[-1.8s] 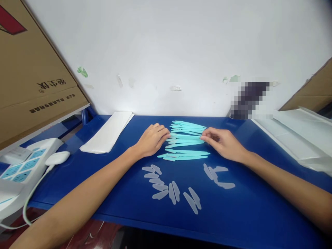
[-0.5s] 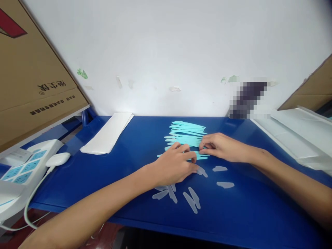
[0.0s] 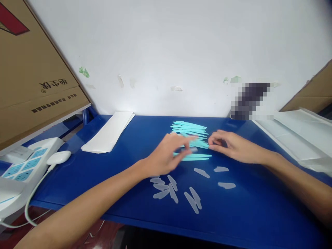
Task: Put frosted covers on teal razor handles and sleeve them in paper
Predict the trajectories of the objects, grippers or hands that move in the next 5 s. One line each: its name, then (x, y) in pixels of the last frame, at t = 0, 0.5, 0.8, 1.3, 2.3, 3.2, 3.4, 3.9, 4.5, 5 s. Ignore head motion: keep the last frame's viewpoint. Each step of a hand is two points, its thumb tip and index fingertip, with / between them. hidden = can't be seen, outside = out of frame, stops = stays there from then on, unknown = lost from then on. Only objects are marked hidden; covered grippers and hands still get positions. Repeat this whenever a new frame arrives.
frosted razor cover: (191, 150) (169, 131) (171, 131) (171, 131) hidden hidden hidden hidden hidden hidden
frosted razor cover: (202, 173) (202, 173) (202, 173) (202, 173) (202, 173) (171, 128) (170, 129) (171, 131) (173, 132) (176, 137)
teal razor handle: (196, 142) (191, 137) (191, 137) (190, 138) hidden hidden hidden hidden hidden hidden
teal razor handle: (195, 156) (195, 156) (195, 156) (195, 156) (190, 154) (192, 132) (191, 131) (190, 132) (191, 134) (190, 138)
left hand: (189, 150)/(194, 144) (170, 128)/(168, 129) (171, 129)/(168, 130) (172, 129)/(168, 129) (173, 135)/(175, 132) (171, 130)/(173, 131) (169, 128)/(171, 130) (171, 130)/(174, 133) (172, 132)/(174, 134) (176, 136)/(178, 139)
right hand: (208, 147)/(212, 150) (208, 144)/(211, 147) (207, 145)/(208, 148) (207, 145)/(209, 147) (201, 151)/(202, 153) (210, 138)/(212, 142) (211, 136)/(213, 139) (210, 136)/(212, 140) (211, 136)/(212, 139) (206, 139)/(206, 141)

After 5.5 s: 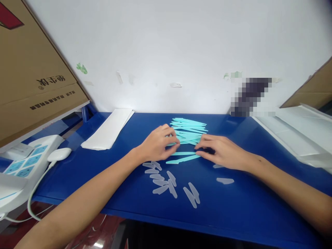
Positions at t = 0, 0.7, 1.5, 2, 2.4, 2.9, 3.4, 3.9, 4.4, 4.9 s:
frosted razor cover: (218, 166) (205, 157) (190, 146) (164, 127) (166, 128) (171, 135) hidden hidden hidden hidden
frosted razor cover: (225, 181) (225, 181) (225, 181) (225, 181) (225, 181) (225, 181) (225, 181) (225, 177) (171, 127) (172, 126)
teal razor handle: (182, 154) (182, 154) (213, 108) (190, 128) (189, 128) (188, 136) hidden hidden hidden hidden
teal razor handle: (184, 159) (184, 159) (184, 159) (184, 159) (184, 159) (184, 159) (195, 143) (206, 126) (191, 129) (192, 129)
left hand: (180, 145)/(180, 145) (214, 166)/(212, 169) (189, 150)/(195, 145) (162, 123)/(162, 124) (164, 125)/(164, 126) (171, 138)/(170, 137) (216, 178)/(210, 170) (216, 171)/(220, 172) (171, 124)/(169, 126) (172, 125)/(171, 125)
right hand: (197, 151)/(195, 151) (208, 152)/(207, 155) (217, 121)/(218, 125) (208, 130)/(204, 133) (209, 127)/(205, 131) (204, 139)/(204, 138) (209, 155)/(212, 157) (211, 136)/(214, 139) (207, 137)/(209, 140) (208, 137)/(210, 140)

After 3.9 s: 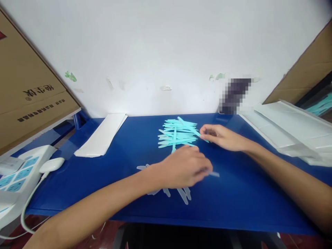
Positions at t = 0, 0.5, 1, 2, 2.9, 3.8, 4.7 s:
bunch of covered teal razors: (177, 139) (177, 139) (177, 139) (175, 141) (170, 146) (177, 144) (178, 130)
frosted razor cover: (213, 174) (162, 130) (163, 129) hidden hidden hidden hidden
teal razor handle: (191, 129) (179, 132) (180, 131) hidden hidden hidden hidden
left hand: (204, 169)/(208, 169) (162, 128)/(160, 129) (162, 128)/(162, 128) (165, 137)/(165, 134) (123, 118)/(118, 113) (190, 114)/(199, 118) (120, 124)/(104, 112)
right hand: (199, 136)/(203, 138) (196, 137)/(198, 140) (197, 137)/(199, 140) (184, 150)/(172, 132) (175, 147)/(176, 144) (163, 141)/(175, 149) (165, 136)/(177, 141)

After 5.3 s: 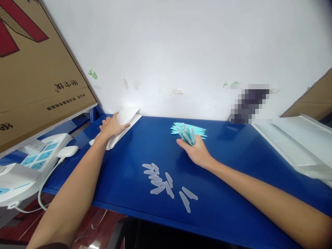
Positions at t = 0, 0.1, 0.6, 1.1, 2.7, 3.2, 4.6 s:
white paper sleeve: (119, 123) (119, 115) (136, 115) (159, 125) (318, 140) (296, 142) (296, 142)
bunch of covered teal razors: (188, 136) (184, 137) (172, 141) (181, 125) hidden hidden hidden
left hand: (131, 124)/(118, 112) (129, 115)/(115, 104) (132, 106)/(151, 111) (160, 120)/(165, 120) (140, 116)/(145, 122) (151, 124)/(151, 129) unknown
right hand: (177, 140)/(188, 146) (175, 142)/(184, 147) (175, 146)/(180, 149) (179, 129)/(174, 122) (320, 120)/(323, 126) (235, 131)/(240, 134) (192, 137)/(191, 132)

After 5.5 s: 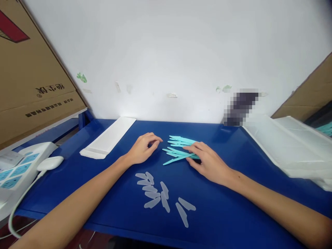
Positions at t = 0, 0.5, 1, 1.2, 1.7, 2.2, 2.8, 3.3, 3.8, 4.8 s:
left hand: (159, 141)/(163, 143) (158, 145)/(163, 143) (162, 144)/(160, 150) (164, 147)/(164, 150) (170, 160)/(175, 155) (169, 163)/(172, 159) (169, 162)/(169, 158) (167, 154)/(173, 149) (168, 154)/(173, 144) (166, 152)/(172, 144)
right hand: (187, 158)/(182, 151) (187, 161)/(188, 155) (188, 165)/(190, 168) (187, 163)/(188, 163) (190, 160)/(186, 159) (190, 158)/(185, 154) (189, 162)/(185, 163) (189, 161)/(182, 156) (189, 160)/(184, 154) (192, 155)/(187, 147)

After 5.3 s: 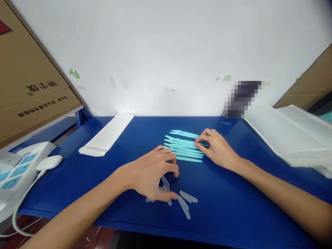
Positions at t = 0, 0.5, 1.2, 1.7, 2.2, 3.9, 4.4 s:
frosted razor cover: (188, 197) (189, 186) (165, 135) (161, 132) (162, 134) (170, 129) (170, 129)
frosted razor cover: (184, 207) (184, 190) (183, 184) stops
left hand: (178, 203)/(177, 181) (189, 188)/(190, 186) (165, 137)/(166, 133) (160, 131)/(164, 131) (158, 132)/(164, 135) unknown
right hand: (195, 144)/(195, 145) (195, 143)/(197, 146) (203, 137)/(203, 140) (202, 139)/(202, 142) (202, 139)/(203, 142) stops

